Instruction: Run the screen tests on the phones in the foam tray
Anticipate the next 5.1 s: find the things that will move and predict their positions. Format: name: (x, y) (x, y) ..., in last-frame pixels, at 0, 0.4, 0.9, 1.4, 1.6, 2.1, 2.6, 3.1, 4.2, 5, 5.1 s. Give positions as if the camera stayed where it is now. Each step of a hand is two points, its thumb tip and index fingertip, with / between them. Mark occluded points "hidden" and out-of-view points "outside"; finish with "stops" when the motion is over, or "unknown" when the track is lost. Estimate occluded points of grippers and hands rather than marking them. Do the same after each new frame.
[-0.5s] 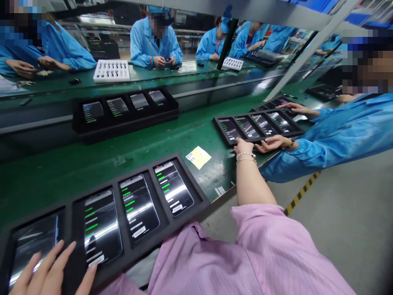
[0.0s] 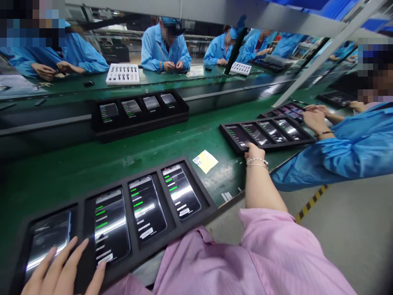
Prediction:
black foam tray with four phones: (260, 140) (254, 148) (210, 173) (133, 218) (119, 220) (123, 212) stops

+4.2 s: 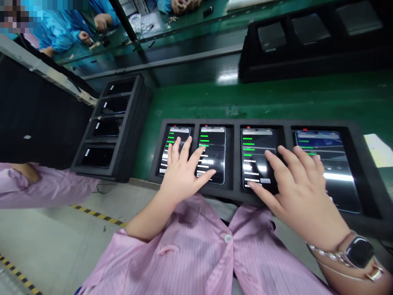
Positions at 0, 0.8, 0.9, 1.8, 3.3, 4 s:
left hand: (213, 171)/(204, 148) (212, 171)/(203, 149) (212, 171)/(203, 150) (214, 195)/(214, 175) (217, 174)/(212, 151) (173, 168)/(160, 146)
right hand: (252, 182)/(267, 151) (258, 183)/(266, 158) (275, 183)/(290, 156) (311, 195)/(317, 188) (313, 196)/(312, 190) (321, 189)/(361, 166)

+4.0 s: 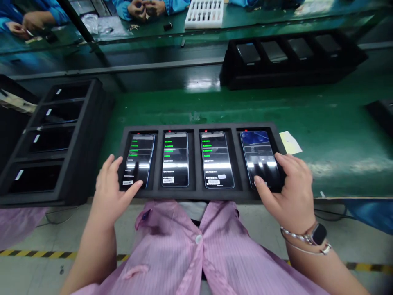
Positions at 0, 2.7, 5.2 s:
notched black foam tray with four phones: hidden (321, 107) (371, 110)
right hand: (256, 176)/(274, 155) (345, 123)/(355, 114) outside

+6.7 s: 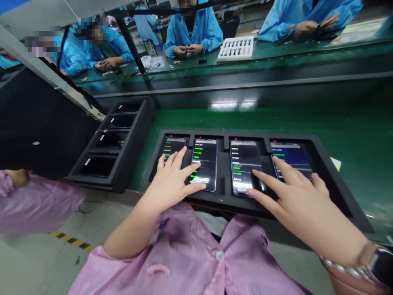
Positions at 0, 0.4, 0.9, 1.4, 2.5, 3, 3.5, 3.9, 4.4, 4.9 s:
left hand: (204, 188)/(199, 166) (202, 196)/(196, 172) (198, 180)/(188, 156) (195, 179)/(190, 160) unknown
right hand: (256, 193)/(251, 174) (252, 224)/(254, 191) (258, 201)/(258, 174) (253, 196)/(256, 175) (260, 193)/(271, 173) (320, 214)/(313, 196) (270, 199)/(266, 185) (253, 188)/(257, 168) (247, 198)/(253, 170) (242, 199)/(255, 164)

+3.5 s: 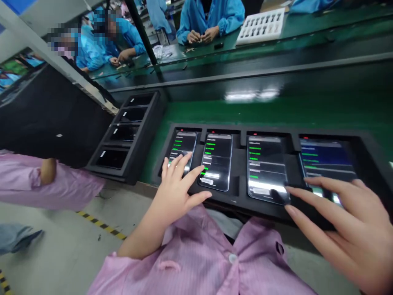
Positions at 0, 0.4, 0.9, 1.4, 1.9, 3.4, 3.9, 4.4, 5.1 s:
left hand: (206, 191)/(202, 168) (214, 181)/(207, 160) (212, 186)/(202, 154) (213, 187)/(204, 158) (216, 205)/(213, 174) unknown
right hand: (294, 206)/(289, 189) (272, 191)/(278, 168) (264, 203)/(273, 171) (258, 203)/(277, 164) (254, 215)/(259, 184) (243, 214)/(254, 192) (243, 215)/(252, 193) (248, 215)/(255, 194) (271, 191)/(273, 167)

